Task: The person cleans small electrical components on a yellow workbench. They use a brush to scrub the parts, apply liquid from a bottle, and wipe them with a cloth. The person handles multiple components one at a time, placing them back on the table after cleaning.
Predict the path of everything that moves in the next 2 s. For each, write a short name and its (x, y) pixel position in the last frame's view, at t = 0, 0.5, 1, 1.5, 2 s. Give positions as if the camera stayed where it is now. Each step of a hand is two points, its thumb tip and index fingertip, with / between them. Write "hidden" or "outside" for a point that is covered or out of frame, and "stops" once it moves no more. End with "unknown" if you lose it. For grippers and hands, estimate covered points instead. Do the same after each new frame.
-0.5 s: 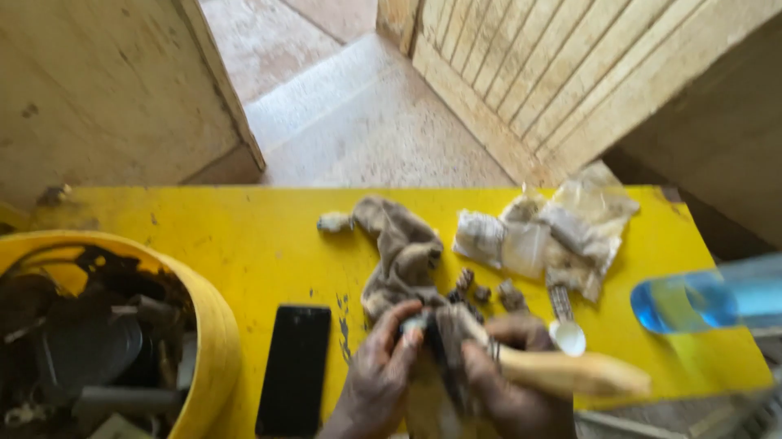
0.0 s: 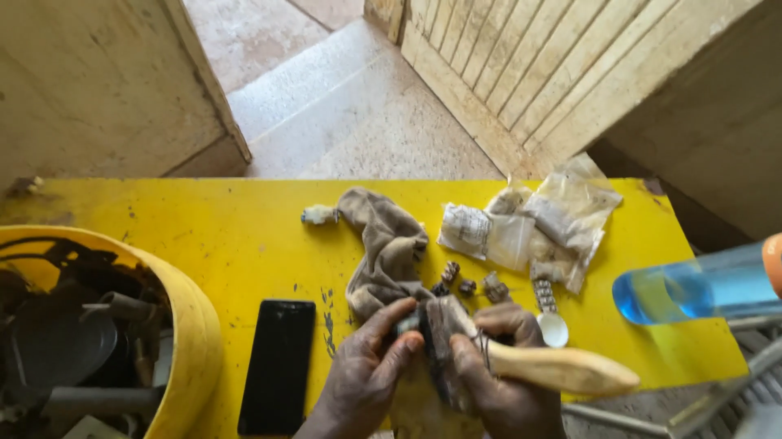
wooden-handled paintbrush: (528, 363) (558, 360) (537, 349) (542, 347) (545, 340)
left hand: (417, 342)/(417, 307) (419, 339)/(420, 327) (415, 348)/(424, 333) (425, 350)/(432, 335) (424, 352)/(428, 338)
right hand: (463, 349)/(479, 335) (481, 355)/(483, 327) (479, 362)/(477, 329) (482, 358)/(484, 327) (489, 355)/(491, 328)

